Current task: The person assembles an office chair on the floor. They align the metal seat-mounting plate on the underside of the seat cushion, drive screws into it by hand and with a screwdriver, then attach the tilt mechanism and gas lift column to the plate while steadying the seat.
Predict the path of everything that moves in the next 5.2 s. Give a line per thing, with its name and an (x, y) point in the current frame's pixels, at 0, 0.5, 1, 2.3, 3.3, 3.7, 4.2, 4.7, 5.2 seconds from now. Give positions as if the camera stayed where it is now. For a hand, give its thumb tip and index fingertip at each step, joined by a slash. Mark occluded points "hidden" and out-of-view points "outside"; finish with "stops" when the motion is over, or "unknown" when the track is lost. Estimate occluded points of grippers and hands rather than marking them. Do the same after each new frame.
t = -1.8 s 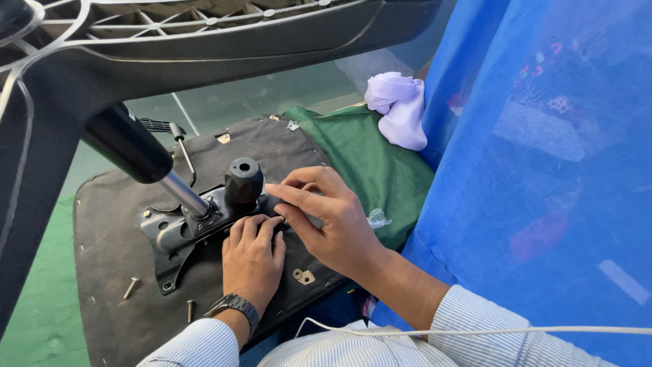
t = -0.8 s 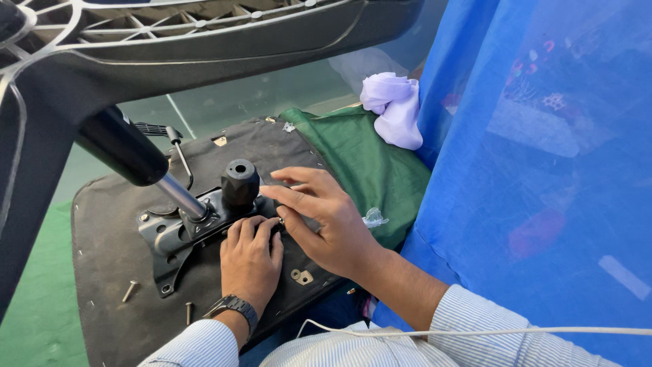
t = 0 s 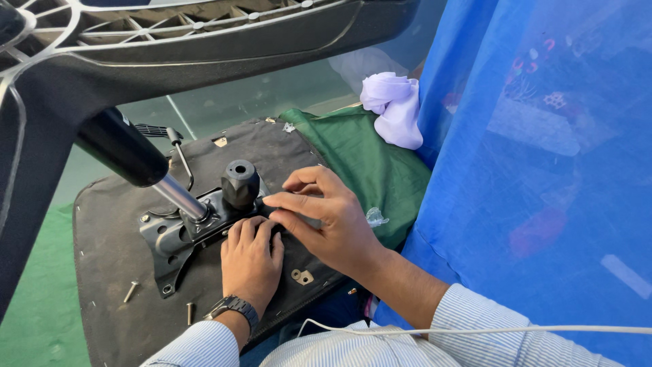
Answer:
black-handled screwdriver: (282, 210) (284, 197) (273, 199) (277, 199) (282, 200) stops
left hand: (278, 239)/(272, 223) (293, 238)/(260, 202) (279, 208)/(269, 188) (284, 211)/(277, 196) (285, 229)/(282, 221) (284, 230)/(278, 224) stops
right hand: (276, 217)/(268, 199) (290, 197)/(269, 176) (280, 203)/(261, 184) (274, 210)/(260, 185) (286, 197)/(263, 173) (279, 207)/(263, 189) (276, 214)/(267, 194) (279, 215)/(268, 193) (287, 206)/(267, 185)

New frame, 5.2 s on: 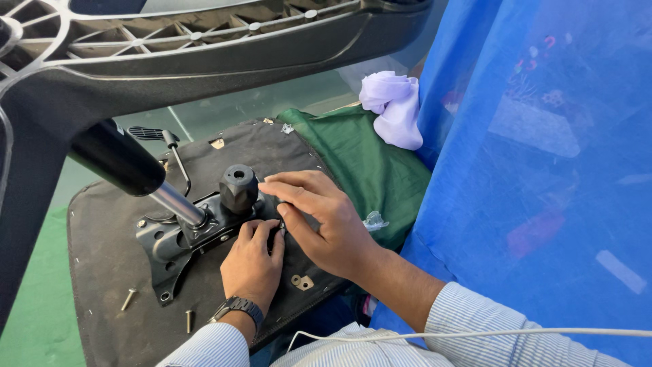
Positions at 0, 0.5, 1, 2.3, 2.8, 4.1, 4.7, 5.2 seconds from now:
right hand: (284, 208)/(263, 187) (286, 204)/(270, 178) (272, 217)/(253, 198) (291, 204)/(271, 181) (285, 210)/(268, 185) (283, 216)/(264, 194) (290, 206)/(271, 185) (289, 207)/(274, 185)

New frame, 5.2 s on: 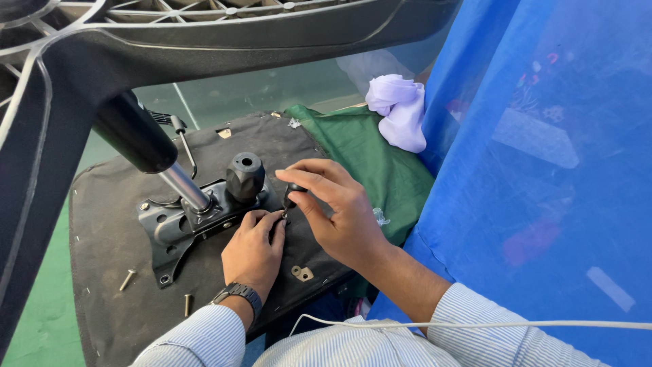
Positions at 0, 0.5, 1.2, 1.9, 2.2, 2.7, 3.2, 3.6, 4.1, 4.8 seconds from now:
right hand: (294, 197)/(281, 173) (287, 200)/(279, 179) (291, 197)/(276, 181) (291, 199)/(276, 179) (285, 207)/(272, 185) (292, 198)/(273, 177) (292, 196)/(277, 175) (286, 199)/(277, 182) (283, 208)/(275, 179) (288, 201)/(274, 181)

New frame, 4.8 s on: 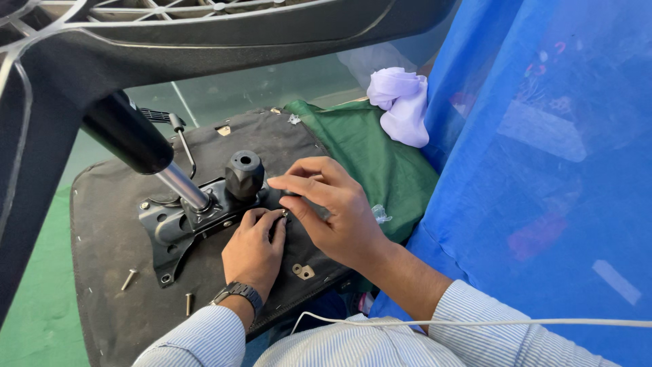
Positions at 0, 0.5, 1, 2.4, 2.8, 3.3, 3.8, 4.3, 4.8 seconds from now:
right hand: (286, 199)/(271, 180) (289, 197)/(279, 176) (288, 200)/(277, 176) (293, 198)/(275, 177) (286, 201)/(279, 183) (285, 204)/(276, 183) (286, 206)/(279, 177) (294, 197)/(278, 171) (294, 191)/(277, 163)

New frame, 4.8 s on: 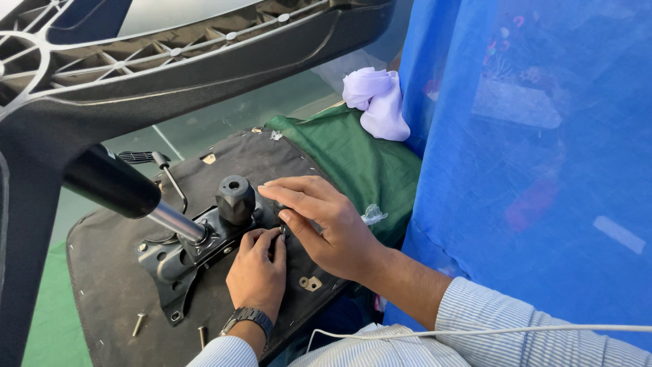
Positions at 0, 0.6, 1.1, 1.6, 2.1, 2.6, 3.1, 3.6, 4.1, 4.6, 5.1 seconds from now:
right hand: (282, 212)/(261, 188) (286, 216)/(265, 196) (287, 216)/(269, 189) (286, 215)/(268, 189) (280, 216)/(264, 193) (277, 218)/(264, 199) (281, 223)/(271, 196) (285, 216)/(273, 191) (294, 202)/(276, 179) stops

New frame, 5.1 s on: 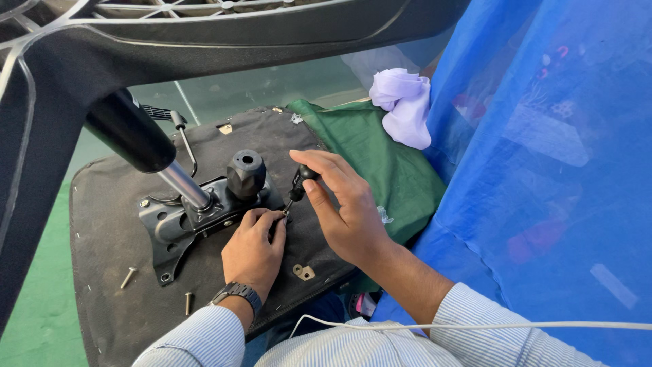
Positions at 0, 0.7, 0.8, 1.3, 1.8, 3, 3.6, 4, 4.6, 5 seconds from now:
right hand: (307, 182)/(295, 155) (308, 183)/(290, 161) (296, 191)/(286, 167) (301, 189)/(289, 167) (308, 185)/(290, 164) (300, 189)/(292, 164) (300, 188)/(287, 169) (298, 192)/(289, 169) (298, 193)/(287, 167) (308, 183)/(293, 156)

